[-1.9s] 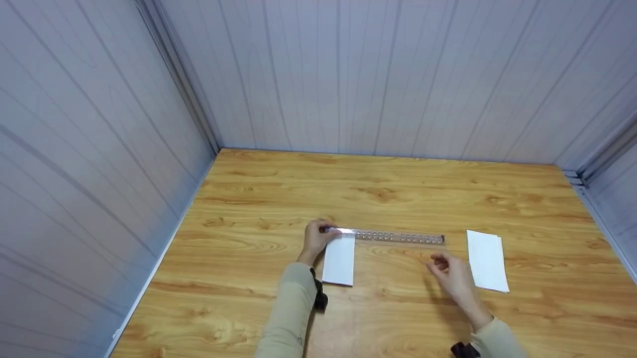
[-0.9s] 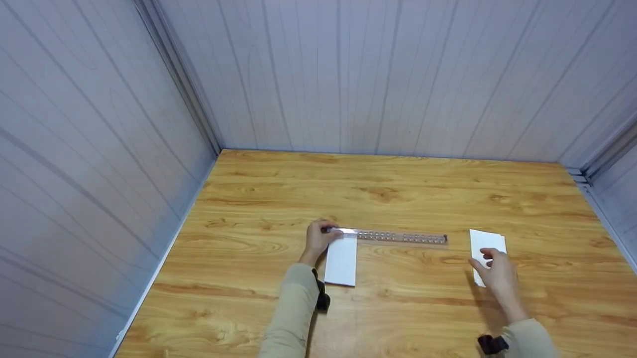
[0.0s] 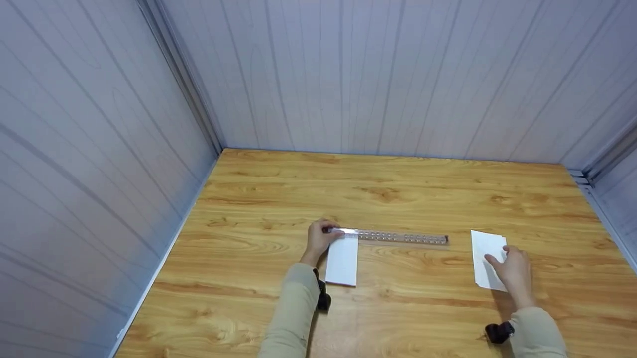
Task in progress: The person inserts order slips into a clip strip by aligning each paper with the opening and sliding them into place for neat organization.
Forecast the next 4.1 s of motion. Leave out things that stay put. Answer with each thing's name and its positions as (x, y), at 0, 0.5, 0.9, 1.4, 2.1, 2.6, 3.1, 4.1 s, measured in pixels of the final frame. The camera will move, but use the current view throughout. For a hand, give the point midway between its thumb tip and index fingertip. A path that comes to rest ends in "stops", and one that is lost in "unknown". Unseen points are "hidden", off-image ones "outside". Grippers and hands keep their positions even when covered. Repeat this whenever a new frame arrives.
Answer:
right hand: (493, 251) (493, 250) (493, 252) (493, 251) (494, 250) (493, 251) (501, 249) (510, 247)

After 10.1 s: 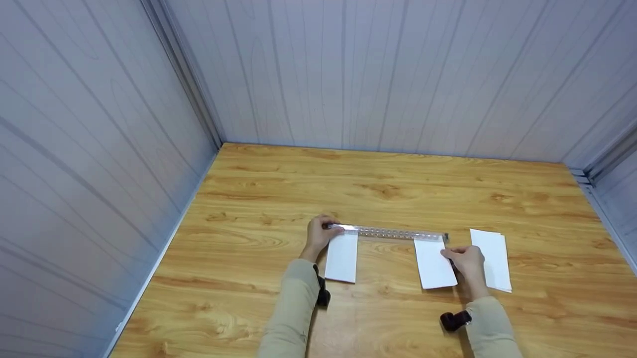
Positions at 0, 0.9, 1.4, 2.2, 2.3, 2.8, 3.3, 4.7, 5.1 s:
white paper order slip: (435, 261) (429, 259) (425, 259) (418, 258) (418, 259) (415, 258) (410, 258) (401, 257) (398, 256)
right hand: (442, 251) (437, 250) (433, 250) (426, 250) (426, 250) (422, 248) (419, 248) (408, 247) (405, 246)

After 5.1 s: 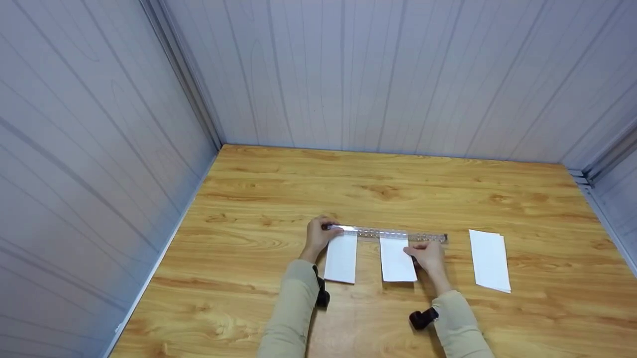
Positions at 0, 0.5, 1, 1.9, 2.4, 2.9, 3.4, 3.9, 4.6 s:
white paper order slip: (397, 257) (393, 257) (389, 257) (381, 255) (376, 255) stops
right hand: (404, 247) (401, 247) (396, 246) (388, 245) (384, 245) stops

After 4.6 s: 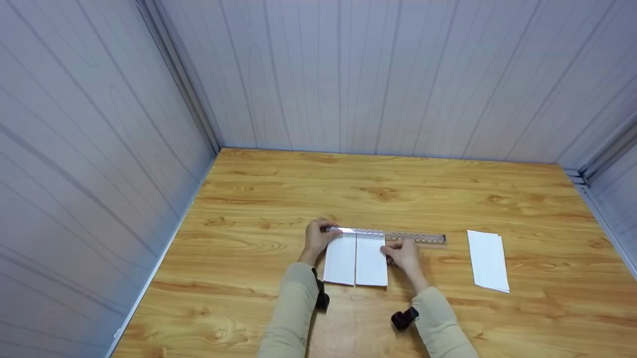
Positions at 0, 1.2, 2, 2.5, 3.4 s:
right hand: (380, 247) (412, 248) (440, 247) (459, 243) (484, 244)

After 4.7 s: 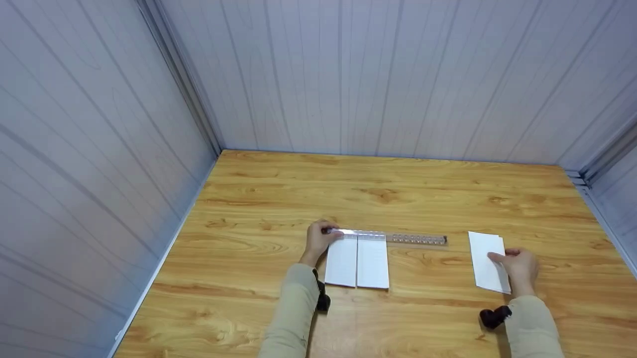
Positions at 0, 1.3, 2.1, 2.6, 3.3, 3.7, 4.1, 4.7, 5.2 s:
white paper order slip: (489, 263) (490, 262) (489, 263) (489, 262) (485, 266) (480, 268) (476, 270) (471, 269) (471, 270)
right hand: (494, 252) (496, 255) (499, 255) (504, 253) (495, 256) (490, 258) (485, 259) (479, 260) (478, 262)

